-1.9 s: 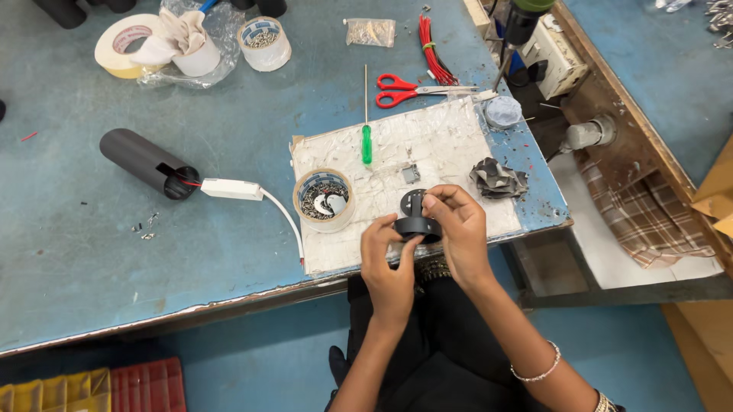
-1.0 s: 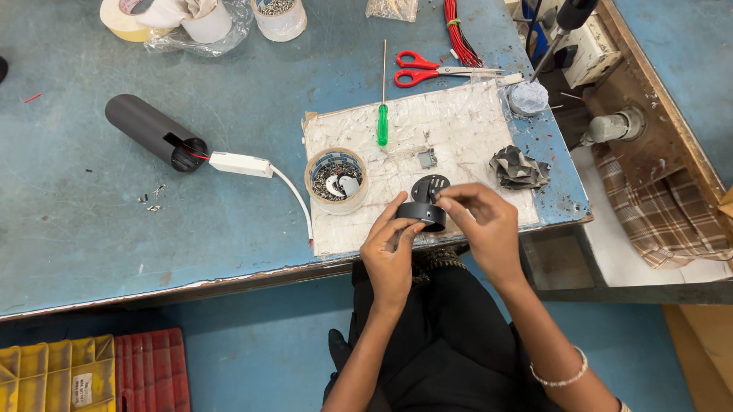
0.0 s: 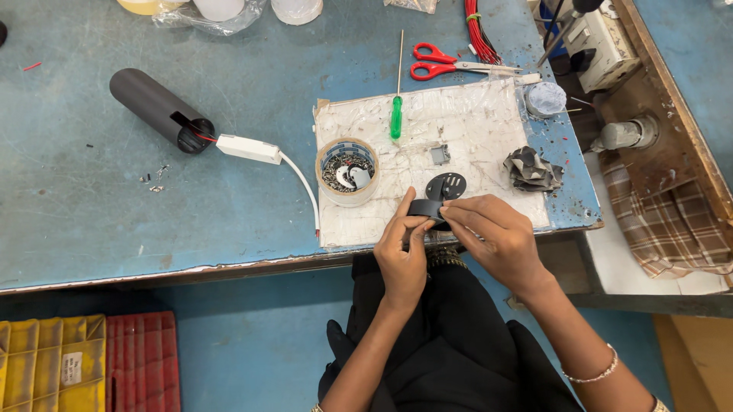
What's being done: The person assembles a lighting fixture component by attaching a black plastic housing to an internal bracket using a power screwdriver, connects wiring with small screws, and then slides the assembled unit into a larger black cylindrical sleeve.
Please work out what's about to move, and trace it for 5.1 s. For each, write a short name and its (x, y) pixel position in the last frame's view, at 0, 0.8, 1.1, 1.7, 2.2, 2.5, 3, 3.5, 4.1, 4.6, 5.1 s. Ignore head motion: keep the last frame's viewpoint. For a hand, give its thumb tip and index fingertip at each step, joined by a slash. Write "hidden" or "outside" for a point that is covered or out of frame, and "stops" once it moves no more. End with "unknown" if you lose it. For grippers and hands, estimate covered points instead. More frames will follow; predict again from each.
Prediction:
green power screwdriver: (586, 5) (586, 5) (586, 5) (586, 5) outside outside (696, 35) (570, 78) (549, 84) (546, 98) (542, 104)
left hand: (423, 223)/(426, 222) (424, 222)/(426, 222) (424, 217)/(413, 212) (430, 225)/(428, 201) (424, 218)/(420, 195) (424, 221)/(419, 197) (421, 219)/(417, 195) (423, 217)/(421, 196) (415, 215)/(422, 194) (408, 215)/(419, 196) (408, 219)/(417, 197)
right hand: (450, 219)/(446, 207) (451, 220)/(445, 208) (454, 227)/(444, 212) (459, 220)/(449, 206) outside outside outside/(669, 19) (693, 87)/(552, 76) (666, 88)/(539, 82) (666, 95)/(546, 81) (673, 112)/(536, 77)

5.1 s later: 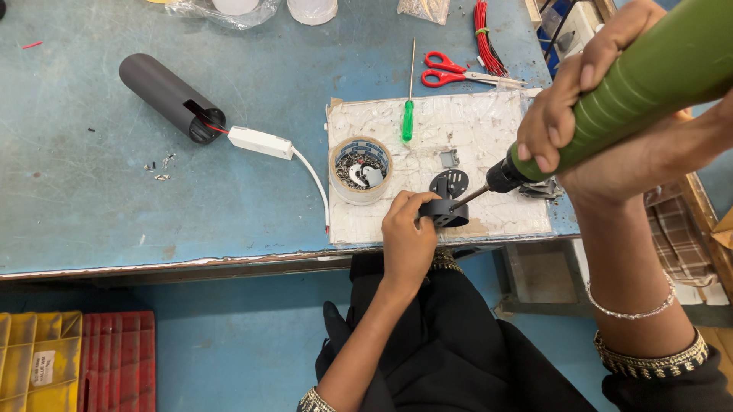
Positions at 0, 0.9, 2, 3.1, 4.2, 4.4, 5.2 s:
black round housing with hinged bracket: (447, 211) (448, 211) (430, 225) (439, 239) (436, 223) (440, 220) (444, 214)
green power screwdriver: (619, 97) (609, 96) (702, 52) hidden (701, 48) (675, 54) (563, 76)
left hand: (423, 218)/(435, 197) (423, 218)/(435, 198) (416, 232)/(419, 216) (433, 267)/(421, 235) (444, 231)/(434, 202) (445, 229)/(435, 203) (445, 224)/(440, 197)
right hand: outside/(587, 80) outside/(560, 82) outside (456, 263)/(460, 225) (582, 130)/(616, 95) unknown

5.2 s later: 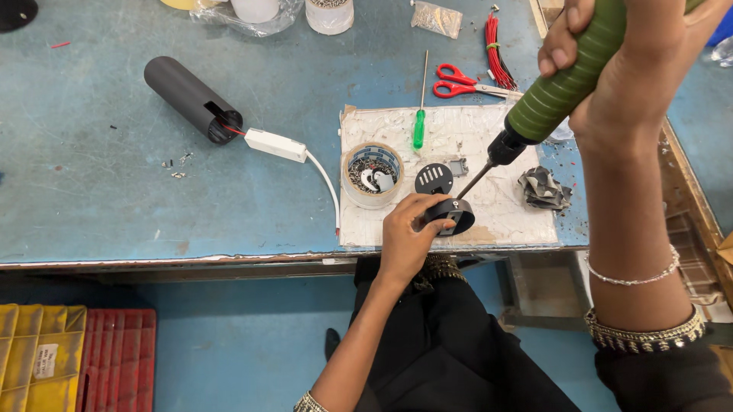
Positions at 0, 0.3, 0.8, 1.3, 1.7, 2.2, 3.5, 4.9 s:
black round housing with hinged bracket: (450, 213) (450, 211) (453, 214) (453, 214) (453, 214) (453, 232) (257, 274) (266, 254)
green power screwdriver: (567, 80) (557, 81) (562, 91) (553, 93) (558, 103) hidden (631, 64) (631, 64)
white wire sleeve tube: (330, 185) (330, 185) (330, 185) (330, 185) (330, 185) (330, 185) (326, 173) (351, 243)
white rectangular wired driver box: (276, 145) (276, 145) (276, 145) (276, 145) (276, 145) (276, 145) (276, 145) (317, 188)
left hand: (451, 223)/(447, 197) (445, 220)/(449, 197) (439, 220)/(452, 195) (432, 218)/(445, 201) (434, 215)/(444, 202) (440, 234)/(436, 220) (230, 287)/(236, 264) (252, 242)/(253, 223)
right hand: outside/(601, 34) outside/(589, 43) outside/(603, 17) outside/(583, 34) (614, 6)/(602, 25) unknown

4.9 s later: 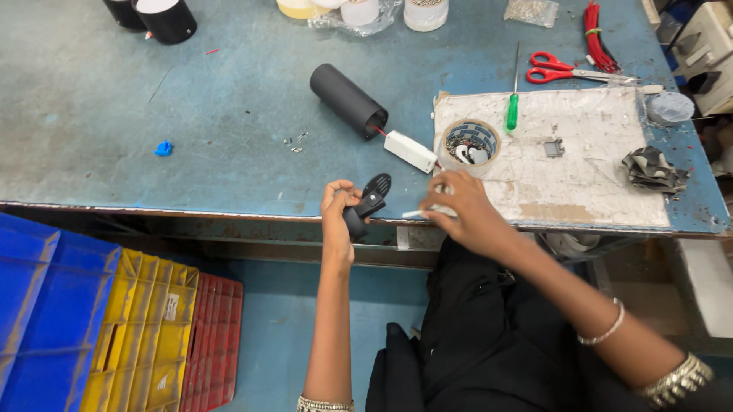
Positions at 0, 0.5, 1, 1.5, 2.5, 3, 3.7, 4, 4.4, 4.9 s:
black round housing with hinged bracket: (362, 211) (366, 185) (370, 188) (374, 185) (380, 176) (430, 224) (497, 268) (495, 269) (506, 272) (514, 271)
white wire sleeve tube: (433, 209) (448, 190) (432, 183) (427, 182) (476, 196) (632, 257) (622, 293) (624, 281) (593, 262) (575, 257)
white rectangular wired driver box: (410, 151) (406, 150) (393, 166) (393, 166) (406, 155) stops
left hand: (352, 199)/(352, 184) (356, 170)/(351, 162) (387, 164)/(388, 139) (389, 169)/(397, 158) (377, 164)/(393, 136) (433, 190)/(423, 150) (497, 227)/(492, 184) (498, 227)/(494, 189) (510, 231)/(508, 196) (512, 228)/(513, 202)
right hand: (425, 219)/(424, 211) (446, 200)/(452, 190) (444, 188)/(435, 176) (430, 184)/(429, 175) (486, 201)/(498, 201) (639, 259)/(620, 247) (586, 275)/(603, 263) (579, 280)/(582, 261) (541, 275)/(554, 263) (538, 272)/(545, 263)

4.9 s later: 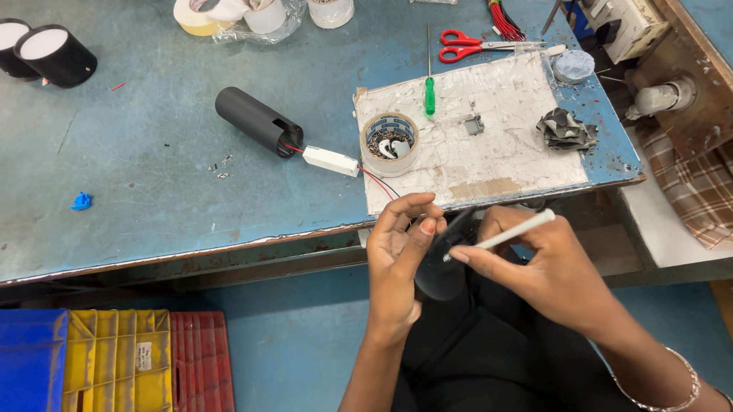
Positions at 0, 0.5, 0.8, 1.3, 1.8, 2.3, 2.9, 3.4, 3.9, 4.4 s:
black round housing with hinged bracket: (443, 265) (457, 256) (464, 249) (457, 250) (448, 258) (364, 243) (366, 228) (391, 228) (418, 216) (527, 202)
green-handled hand screwdriver: (429, 87) (429, 87) (429, 87) (429, 87) (429, 87) (429, 87) (555, 273) (534, 320) (550, 301) (654, 294)
white wire sleeve tube: (504, 236) (485, 187) (469, 186) (465, 182) (408, 178) (338, 188) (374, 164) (397, 156) (426, 145) (521, 131)
left hand: (433, 224)/(431, 197) (435, 221)/(461, 214) (439, 219)/(480, 226) (447, 230)/(441, 205) (426, 217)/(421, 209) (341, 204)/(358, 202) (356, 186)/(380, 188) (383, 177)/(407, 177) (408, 171)/(433, 171) (519, 153)/(529, 158)
right hand: (466, 262)/(473, 250) (464, 203)/(474, 210) (465, 189)/(464, 200) (465, 197)/(455, 202) (454, 197)/(450, 198) (426, 96)/(443, 88) (608, 284)/(579, 251) (600, 351)/(582, 328) (595, 342)/(575, 303) (642, 312)/(623, 278)

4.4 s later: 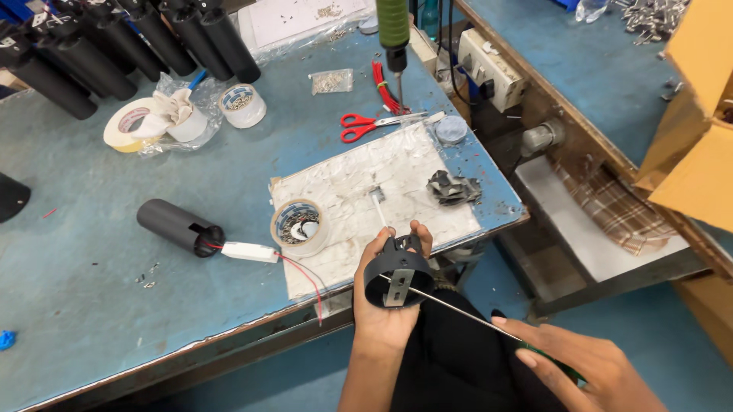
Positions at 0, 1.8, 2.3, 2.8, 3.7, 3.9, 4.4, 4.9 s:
black round housing with hinged bracket: (397, 275) hidden hidden hidden hidden hidden (321, 337) (325, 319)
green-handled hand screwdriver: (521, 342) hidden hidden hidden (385, 339) (354, 347) (332, 327) (309, 311)
white wire sleeve tube: (380, 213) hidden hidden hidden hidden (284, 309) (304, 297) (304, 290)
bunch of white labelled drivers with wires: hidden (708, 153) (707, 148) outside outside outside (355, 128) (236, 71)
left hand: (382, 233)/(393, 235) (464, 251)/(465, 244) unknown
right hand: (527, 356)/(509, 324) (732, 130)/outside outside outside (586, 293)/(577, 267) (538, 298)/(539, 271) (339, 106)/(358, 95) (254, 60)/(255, 56)

